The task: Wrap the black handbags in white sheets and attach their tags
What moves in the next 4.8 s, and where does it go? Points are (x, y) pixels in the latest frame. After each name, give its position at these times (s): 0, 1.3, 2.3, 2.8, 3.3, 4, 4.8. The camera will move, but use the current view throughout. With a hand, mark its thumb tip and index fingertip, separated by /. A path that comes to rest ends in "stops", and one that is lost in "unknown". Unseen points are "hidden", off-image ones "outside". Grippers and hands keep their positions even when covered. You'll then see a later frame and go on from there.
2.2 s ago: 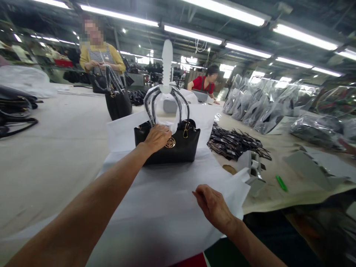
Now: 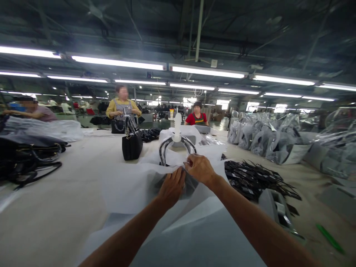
white wrapping sheet: (167, 188) (166, 191) (171, 192) (172, 193) (175, 190) (171, 195) (174, 194)
left hand: (183, 186)/(185, 172) (182, 189)/(179, 183) (175, 192)/(181, 185) (176, 193)/(182, 185) (177, 194)/(189, 186) (178, 193)/(188, 183) (176, 196)/(181, 185)
right hand: (187, 162)/(186, 162) (182, 183)/(180, 186) (190, 200)/(181, 191) (289, 225)/(288, 219) (289, 220)/(291, 233) (299, 252)/(296, 257) (180, 184)/(182, 189)

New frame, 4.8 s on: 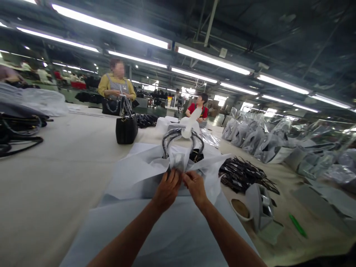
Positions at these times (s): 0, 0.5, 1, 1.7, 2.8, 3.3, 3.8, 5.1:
black hang tag with string: hidden hidden hidden hidden hidden hidden (233, 197) (196, 247)
right hand: (182, 173)/(184, 178) (178, 169)/(180, 179) (181, 172)/(181, 187) (187, 211)/(188, 220) (224, 185)/(220, 185) (225, 182)/(226, 179) (237, 210)/(242, 201) outside/(209, 252)

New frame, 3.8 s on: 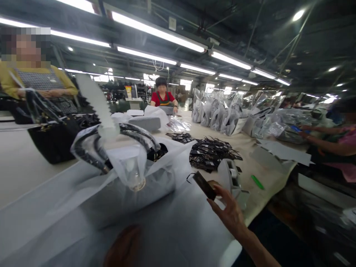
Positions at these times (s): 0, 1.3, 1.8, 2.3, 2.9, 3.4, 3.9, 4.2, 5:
black hang tag with string: (204, 185) outside outside outside outside stops
left hand: (134, 236)/(139, 229) (137, 249)/(142, 245) (136, 244)/(142, 240) (138, 253)/(140, 243) (139, 256)/(142, 244) (139, 257)/(143, 244) (140, 257)/(144, 243) (140, 256)/(143, 242) (140, 259)/(144, 243)
right hand: (210, 198)/(213, 186) outside/(187, 264) outside/(186, 266) outside stops

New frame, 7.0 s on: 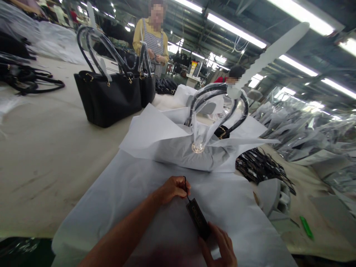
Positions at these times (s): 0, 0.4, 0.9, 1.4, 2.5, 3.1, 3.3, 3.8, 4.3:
black hang tag with string: (198, 218) (198, 218) (197, 219) (197, 217) (203, 185) (197, 174) (195, 163) (196, 160) (201, 160)
left hand: (186, 197)/(189, 190) (185, 197)/(189, 191) (185, 192)/(189, 189) (182, 172)/(181, 174) (195, 143)/(204, 131) (183, 129)/(190, 126) (185, 127)/(191, 125) (187, 126)/(195, 123) (189, 124)/(196, 120)

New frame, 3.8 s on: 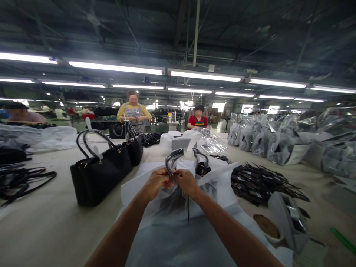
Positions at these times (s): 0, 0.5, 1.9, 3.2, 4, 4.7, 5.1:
black hang tag with string: (188, 209) (193, 207) (190, 206) (189, 207) (177, 191) (171, 185) (172, 185)
left hand: (170, 180)/(176, 173) (171, 176)/(177, 170) (170, 176)/(173, 177) (167, 191)/(167, 195) (167, 206)/(159, 207) (159, 200)/(165, 195) (164, 199)/(169, 197)
right hand: (175, 175)/(169, 176) (175, 176)/(169, 177) (174, 174)/(172, 178) (177, 189)/(176, 190) (177, 204)/(178, 201) (166, 194)/(167, 195) (169, 195)/(169, 197)

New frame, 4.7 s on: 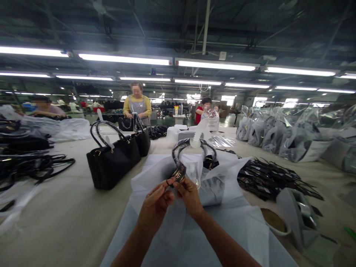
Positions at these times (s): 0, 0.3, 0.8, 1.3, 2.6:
black hang tag with string: (178, 174) (179, 174) (151, 197) (190, 224) (180, 198)
left hand: (167, 187)/(172, 183) (172, 187)/(176, 185) (142, 213)/(141, 213) (190, 247)/(199, 248) (168, 166)/(167, 171)
right hand: (173, 182)/(174, 183) (176, 183)/(176, 186) (181, 188)/(183, 182) (193, 199)/(193, 197) (184, 198)/(182, 198)

